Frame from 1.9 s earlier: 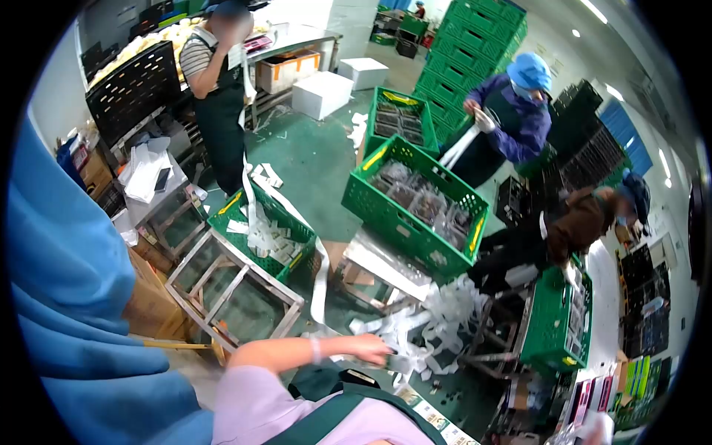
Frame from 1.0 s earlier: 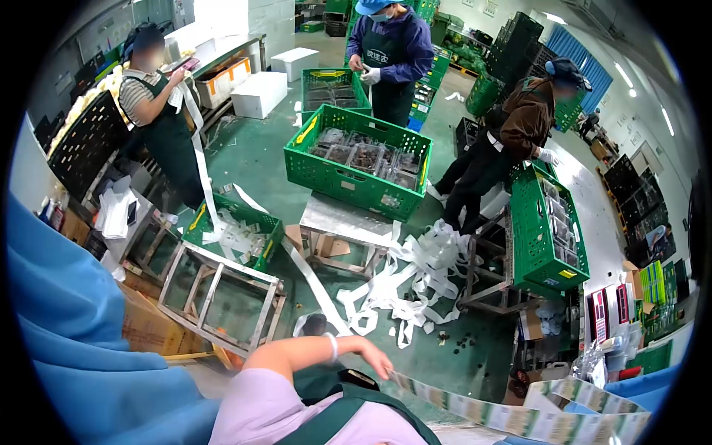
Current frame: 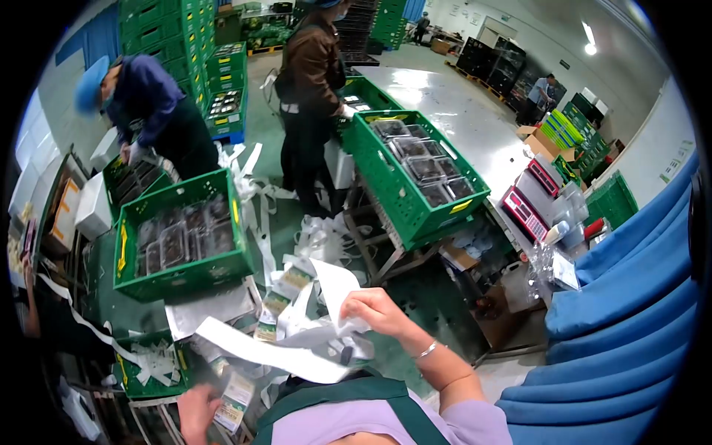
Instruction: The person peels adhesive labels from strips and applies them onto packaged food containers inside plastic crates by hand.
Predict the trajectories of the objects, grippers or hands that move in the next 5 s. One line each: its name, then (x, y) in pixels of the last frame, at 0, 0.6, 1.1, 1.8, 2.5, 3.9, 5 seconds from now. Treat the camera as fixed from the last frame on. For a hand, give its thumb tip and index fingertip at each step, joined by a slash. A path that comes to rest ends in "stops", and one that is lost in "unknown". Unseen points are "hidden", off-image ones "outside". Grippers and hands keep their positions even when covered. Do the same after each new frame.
strip of adhesive labels: (278, 334) (368, 179) (355, 144) (390, 133) (373, 136) (376, 144) (403, 150)
green and white product label: hidden hidden hidden hidden (380, 115) (416, 125) (416, 125)
left hand: (220, 404)/(213, 395) (357, 196)/(363, 168) (352, 148)/(355, 151) (374, 141)/(375, 134) (369, 135)/(372, 135) (375, 141)/(378, 143) (399, 148)/(401, 149)
right hand: (348, 306)/(346, 315) (378, 152)/(385, 181) (360, 140)/(361, 135) (411, 125)/(409, 126) (383, 120)/(383, 122) (394, 135)/(398, 137) (443, 141)/(443, 143)

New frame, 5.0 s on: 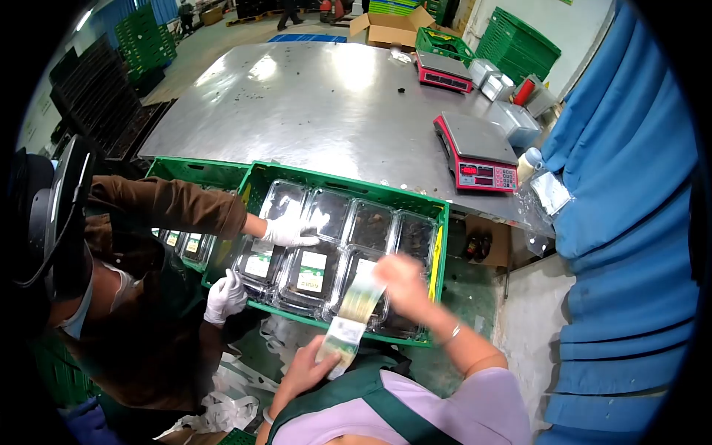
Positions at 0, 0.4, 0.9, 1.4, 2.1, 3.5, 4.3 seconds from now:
strip of adhesive labels: (340, 345) (320, 352) (333, 348) (322, 361) (313, 363) (307, 348) (307, 385)
green and white product label: (363, 296) (415, 242) stops
left hand: (335, 353)/(334, 342) (316, 364)/(316, 359) (332, 349)/(329, 330) (316, 352)/(310, 345) (303, 358)/(302, 348) (299, 358)/(298, 346) (304, 393)/(300, 382)
right hand: (377, 275)/(381, 275) (414, 235)/(420, 217) (353, 329)/(354, 318) (328, 343)/(328, 337) (336, 271)/(335, 255) (276, 206)/(281, 193) (294, 271)/(296, 260)

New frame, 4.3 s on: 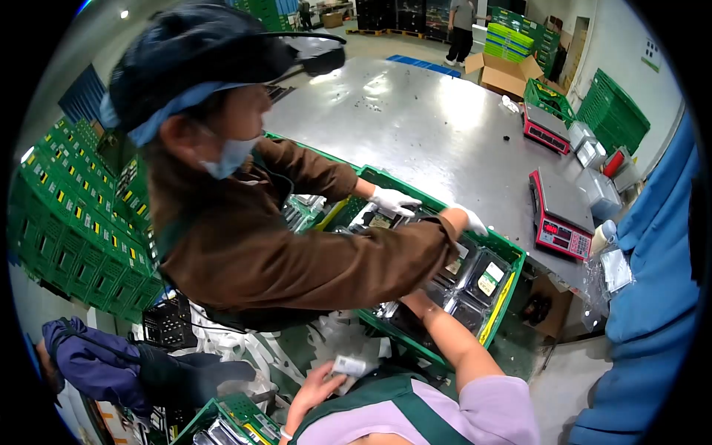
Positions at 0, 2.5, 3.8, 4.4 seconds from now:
strip of adhesive labels: (348, 370) hidden outside (340, 414)
green and white product label: hidden hidden outside (333, 252)

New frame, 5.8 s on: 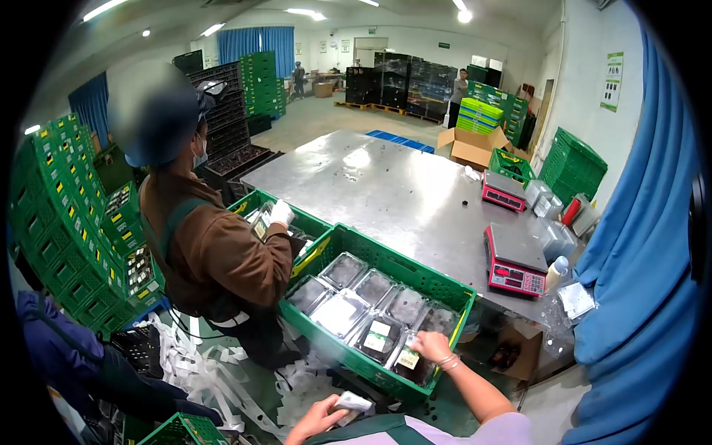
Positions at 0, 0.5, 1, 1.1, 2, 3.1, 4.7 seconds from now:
strip of adhesive labels: (352, 406) (336, 425) (342, 404) (337, 395) (369, 382) (328, 399) (338, 371)
green and white product label: hidden hidden (454, 301) (442, 316) (438, 322) stops
green and white product label: hidden hidden hidden hidden (416, 302) (431, 293) (407, 306)
left hand: (347, 411)/(347, 400) (335, 420)/(336, 417) (341, 411)/(344, 401) (339, 400)/(339, 391) (360, 390)/(359, 381) (326, 395)/(317, 380) (336, 365)/(335, 360)
right hand: (410, 347)/(420, 341) (343, 412)/(345, 409) (457, 298)/(465, 293) (443, 313)/(450, 306) (426, 293)/(427, 297) (434, 291)/(441, 289) (349, 319)/(349, 319)

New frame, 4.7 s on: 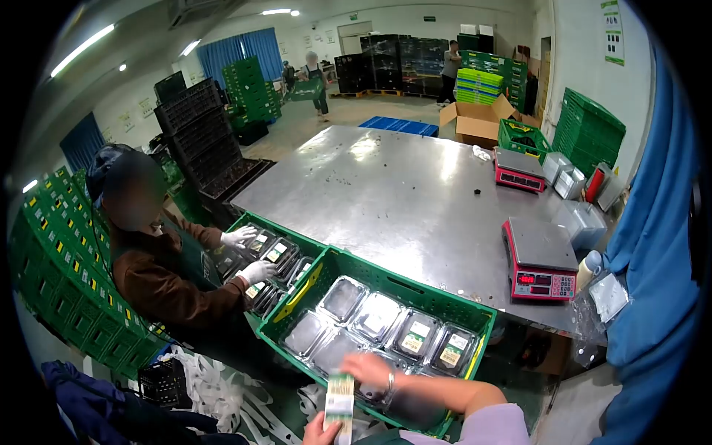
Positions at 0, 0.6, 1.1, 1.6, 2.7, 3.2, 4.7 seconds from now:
strip of adhesive labels: (337, 424) hidden hidden outside outside outside (311, 439)
green and white product label: (340, 390) (375, 320) stops
left hand: (334, 418)/(333, 411) (318, 432)/(321, 427) unknown
right hand: (343, 371)/(345, 368) (363, 297)/(365, 279) unknown

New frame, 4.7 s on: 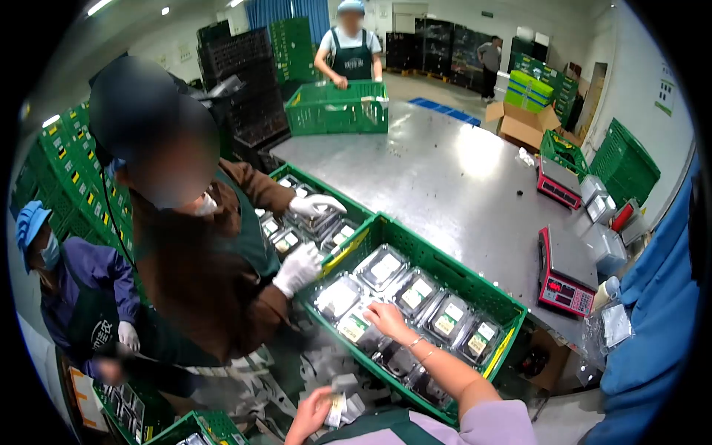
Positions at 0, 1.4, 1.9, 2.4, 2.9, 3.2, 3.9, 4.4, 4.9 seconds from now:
strip of adhesive labels: (337, 408) (319, 412) (329, 424) (342, 423) (312, 423) (301, 428) (302, 444) outside outside
green and white product label: hidden hidden hidden (451, 338) (439, 369) (438, 372) (446, 367) stops
left hand: (332, 404)/(330, 393) (319, 418)/(318, 408) (327, 420)/(328, 409) (334, 430)/(338, 421) (314, 425)/(312, 415) (304, 428)/(296, 414) outside/(304, 440) outside outside
right hand: (361, 320)/(367, 319) (398, 341)/(405, 324) (362, 391)/(365, 383) (457, 334)/(464, 332) (439, 373)/(450, 364) (434, 389)/(446, 379) (418, 409)/(431, 401) stops

